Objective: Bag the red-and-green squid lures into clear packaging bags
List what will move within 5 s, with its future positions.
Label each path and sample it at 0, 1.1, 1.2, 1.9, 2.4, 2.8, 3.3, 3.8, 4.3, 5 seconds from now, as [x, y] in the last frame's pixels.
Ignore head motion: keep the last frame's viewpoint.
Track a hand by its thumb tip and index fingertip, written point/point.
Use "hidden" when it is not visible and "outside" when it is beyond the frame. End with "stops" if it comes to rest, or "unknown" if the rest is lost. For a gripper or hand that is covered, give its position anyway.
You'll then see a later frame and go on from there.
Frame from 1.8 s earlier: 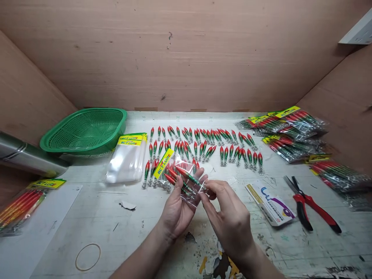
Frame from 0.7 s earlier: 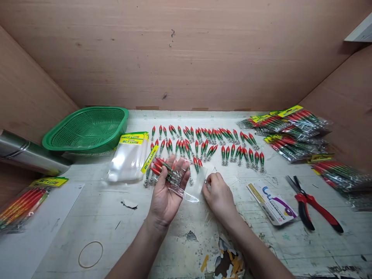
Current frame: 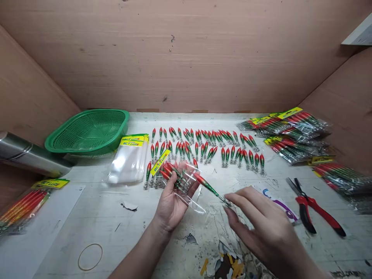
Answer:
clear bag with yellow header: [178, 177] [169, 175] [171, 177] [181, 181] [183, 180] [183, 181] [184, 182] [185, 183] [189, 183] [192, 184]
red-and-green squid lure: [208, 186] [167, 164] [169, 165] hidden hidden hidden hidden hidden hidden hidden
red-and-green squid lure: [196, 166] [197, 166] [199, 169] [198, 176] [194, 173] [195, 173] [199, 172] [199, 174] stops
left hand: [176, 172]/[182, 164] [164, 169]/[169, 159] [166, 169]/[172, 160] [179, 174]/[187, 167] [181, 175]/[191, 168] [182, 176]/[191, 168] [187, 178]/[192, 170] [189, 179]/[193, 171] [194, 181]/[204, 179] [196, 183]/[204, 180]
right hand: [231, 209]/[225, 205] [201, 179]/[200, 180] [207, 179]/[206, 180] [216, 190]/[212, 180] [211, 194]/[213, 184] [216, 190]/[214, 188] [218, 190]/[215, 187] [217, 193]/[213, 190] [222, 191]/[219, 190] [222, 194]/[223, 193]

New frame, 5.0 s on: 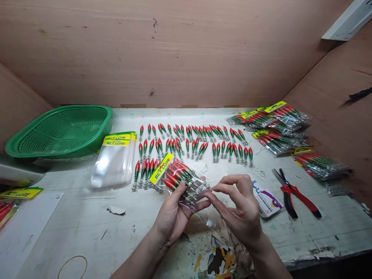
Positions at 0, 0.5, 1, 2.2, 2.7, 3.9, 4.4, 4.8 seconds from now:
clear bag with yellow header: [182, 182] [180, 183] [180, 183] [181, 183] [185, 185] [212, 200] [212, 200] [214, 202]
red-and-green squid lure: [191, 172] [194, 176] [193, 176] [192, 174] [194, 175] [220, 195] [219, 195] [222, 198]
left hand: [186, 181]/[195, 177] [184, 180]/[193, 177] [183, 180]/[188, 172] [187, 182]/[197, 180] [193, 185]/[204, 186] [208, 227]/[192, 196] [206, 227]/[192, 198] [206, 242]/[217, 242]
right hand: [212, 191]/[213, 190] [215, 191]/[215, 189] [213, 190]/[211, 188] [214, 185]/[214, 188] [219, 188]/[221, 193] [208, 239]/[207, 245] [307, 240]/[305, 241] [247, 244]/[232, 236]

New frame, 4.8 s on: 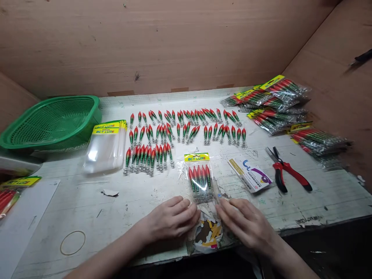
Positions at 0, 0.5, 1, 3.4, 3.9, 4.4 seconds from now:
white and purple flat box: [251, 174] [251, 174] [251, 174] [199, 187] [218, 182] [236, 176]
clear bag with yellow header: [104, 149] [104, 149] [104, 149] [104, 149] [104, 149] [88, 150]
left hand: [190, 215]/[201, 215] [191, 207]/[191, 208] [190, 201]/[191, 204] [202, 198]/[197, 181] [136, 162]/[131, 156] [70, 150]/[66, 151]

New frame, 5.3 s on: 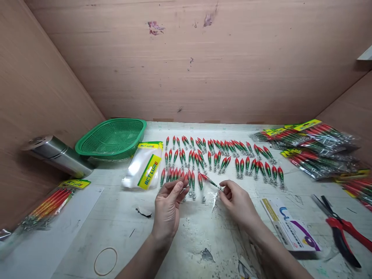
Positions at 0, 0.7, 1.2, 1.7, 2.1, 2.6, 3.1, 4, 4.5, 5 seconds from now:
clear bag with yellow header: [174, 184] [183, 186] [179, 184] [176, 190] [180, 188] [181, 187] [182, 188] [171, 182] [179, 187] [179, 187]
red-and-green squid lure: [210, 181] [232, 177] [208, 191] [207, 194] [201, 190] [192, 191] [187, 186] [169, 184] [179, 189] [178, 188]
red-and-green squid lure: [201, 185] [201, 185] [201, 185] [201, 185] [201, 185] [201, 185] [201, 185] [209, 190] [213, 191] [212, 195]
left hand: [181, 182]/[179, 182] [187, 184]/[179, 178] [187, 182]/[183, 180] [186, 184]/[177, 178] [193, 188]/[188, 181] [183, 179]/[192, 177] [188, 181]/[198, 178] [171, 176]/[176, 168] [182, 180]/[188, 175] [181, 180]/[186, 171]
right hand: [220, 190]/[219, 188] [250, 188]/[246, 186] [225, 207]/[223, 199] [228, 208]/[225, 199] [222, 206]/[217, 195] [214, 202]/[204, 189] [209, 197]/[203, 191] [213, 201]/[214, 204] [225, 208]/[226, 208] [231, 209]/[229, 202]

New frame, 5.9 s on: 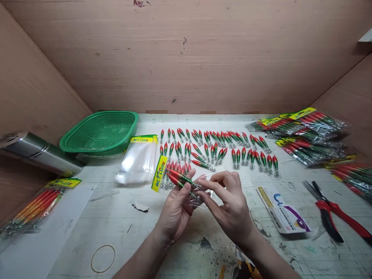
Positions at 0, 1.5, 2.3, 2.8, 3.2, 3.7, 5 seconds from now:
clear bag with yellow header: [180, 184] [177, 183] [178, 185] [160, 175] [159, 175] [171, 179] [175, 183]
red-and-green squid lure: [179, 184] [172, 186] [174, 188] [153, 181] [153, 181] [165, 185] [169, 189]
red-and-green squid lure: [185, 180] [173, 180] [175, 181] [153, 175] [152, 174] [165, 179] [170, 182]
red-and-green squid lure: hidden [192, 180] [182, 177] [153, 168] [152, 168] [167, 173] [173, 178]
red-and-green squid lure: hidden hidden hidden hidden [200, 175] [203, 171] [184, 175]
left hand: [190, 182]/[191, 168] [175, 175]/[182, 164] [177, 175]/[184, 164] [156, 170]/[159, 156] [156, 169]/[158, 157] [172, 172]/[177, 162] [178, 177]/[180, 164]
right hand: [205, 189]/[199, 180] [213, 188]/[203, 182] [205, 188]/[197, 181] [201, 173]/[201, 173] [206, 180]/[207, 183] [215, 182]/[209, 175] [209, 188]/[207, 182]

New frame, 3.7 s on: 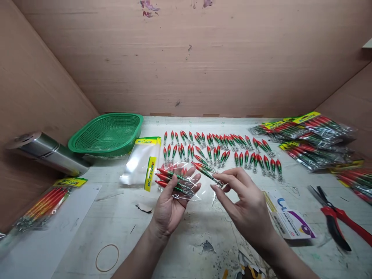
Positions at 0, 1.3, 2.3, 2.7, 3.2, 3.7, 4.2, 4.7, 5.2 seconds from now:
clear bag with yellow header: [174, 181] [179, 185] [158, 172] [169, 178] [181, 183] [181, 185] [187, 188] [212, 205] [215, 206]
red-and-green squid lure: [207, 174] [188, 177] [153, 162] [166, 166] hidden hidden hidden hidden hidden
red-and-green squid lure: hidden hidden [191, 185] [224, 181] [197, 172] [195, 174] [191, 173] [220, 193] [224, 202]
left hand: [176, 174]/[180, 164] [182, 179]/[183, 167] [145, 169]/[154, 155] [162, 171]/[167, 160] [178, 177]/[184, 164] [180, 179]/[183, 166] [191, 186]/[202, 175] [221, 211]/[219, 206] [221, 235]/[190, 190]
right hand: [218, 185]/[212, 177] [212, 190]/[211, 184] [194, 194]/[195, 193] [245, 189]/[242, 180] [222, 185]/[216, 171] [220, 191]/[218, 184] [221, 185]/[223, 182] [239, 226]/[240, 225] [229, 226]/[230, 235]

